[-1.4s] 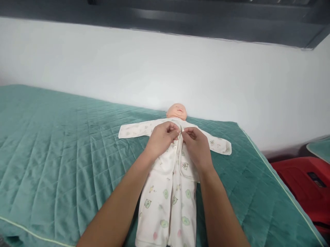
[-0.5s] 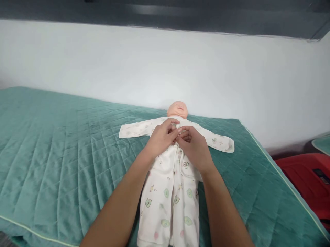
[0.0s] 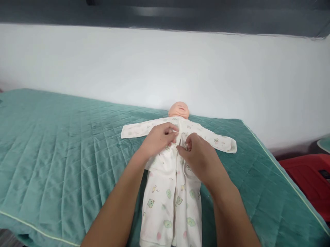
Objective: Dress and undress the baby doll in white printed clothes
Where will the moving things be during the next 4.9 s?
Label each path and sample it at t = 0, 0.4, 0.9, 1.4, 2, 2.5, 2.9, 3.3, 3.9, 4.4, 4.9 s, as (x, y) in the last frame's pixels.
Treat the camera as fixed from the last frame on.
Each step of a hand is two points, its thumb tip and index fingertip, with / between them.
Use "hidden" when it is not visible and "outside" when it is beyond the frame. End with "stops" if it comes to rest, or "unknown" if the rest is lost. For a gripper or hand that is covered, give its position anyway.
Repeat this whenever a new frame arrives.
left hand: (178, 134)/(180, 133) (180, 151)/(177, 151) (178, 147)/(175, 149) (184, 146)/(179, 147) (184, 143)/(181, 145) (183, 143)/(178, 146) (182, 143)/(179, 146) (182, 146)/(181, 147) (174, 147)/(179, 145) (176, 148)/(179, 139) (179, 151)/(180, 143)
right hand: (180, 147)/(188, 147) (184, 147)/(196, 157) (181, 139)/(185, 151) (184, 138)/(186, 150) (183, 141)/(183, 150) (184, 139)/(182, 153) (183, 141)/(182, 148) (185, 137)/(186, 145) (184, 138)/(185, 146) (177, 144)/(184, 146) (179, 145)/(183, 146)

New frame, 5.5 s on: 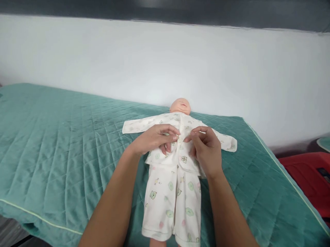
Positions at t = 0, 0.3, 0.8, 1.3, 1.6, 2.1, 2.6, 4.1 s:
left hand: (180, 138)/(180, 136) (182, 140)/(181, 140) (180, 140)/(179, 141) (180, 134)/(180, 134) (179, 135)/(179, 132) (179, 137)/(179, 135) (169, 124)/(169, 125) (122, 130)/(124, 119)
right hand: (192, 131)/(193, 133) (188, 134)/(189, 134) (191, 132)/(191, 133) (195, 132)/(194, 132) (199, 132)/(197, 129) (182, 143)/(180, 130) (191, 136)/(189, 127) (226, 146)/(230, 140)

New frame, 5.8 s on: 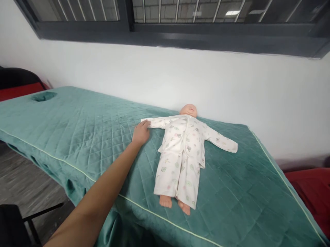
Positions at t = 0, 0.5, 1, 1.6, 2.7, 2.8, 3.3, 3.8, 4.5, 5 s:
left hand: (146, 129)/(150, 122) (148, 138)/(155, 132) (160, 153)/(161, 149) (160, 150)/(158, 154) (177, 154)/(180, 153) (178, 155)/(180, 154) (172, 151)/(174, 150) (160, 167)/(164, 167) (154, 196)/(155, 197) (148, 187)/(152, 188)

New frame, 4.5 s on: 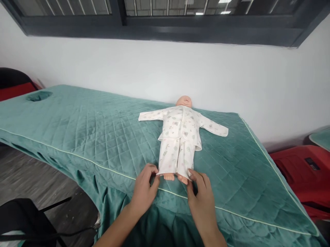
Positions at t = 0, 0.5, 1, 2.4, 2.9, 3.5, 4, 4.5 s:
baby doll in white printed clothes: (180, 134) (180, 134) (180, 134) (180, 134) (180, 134) (181, 133) (184, 128) (183, 128)
left hand: (158, 173)/(159, 175) (152, 167)/(155, 168) (157, 126)/(156, 116) (147, 124)/(140, 116) (147, 125)/(140, 116) (168, 119)/(172, 121) (173, 112)/(178, 113) (174, 112)/(178, 114)
right hand: (191, 180)/(187, 171) (199, 178)/(195, 170) (210, 130)/(214, 125) (225, 130)/(227, 131) (220, 130)/(233, 125) (200, 125)/(198, 124) (196, 117)/(195, 115) (196, 118)/(195, 117)

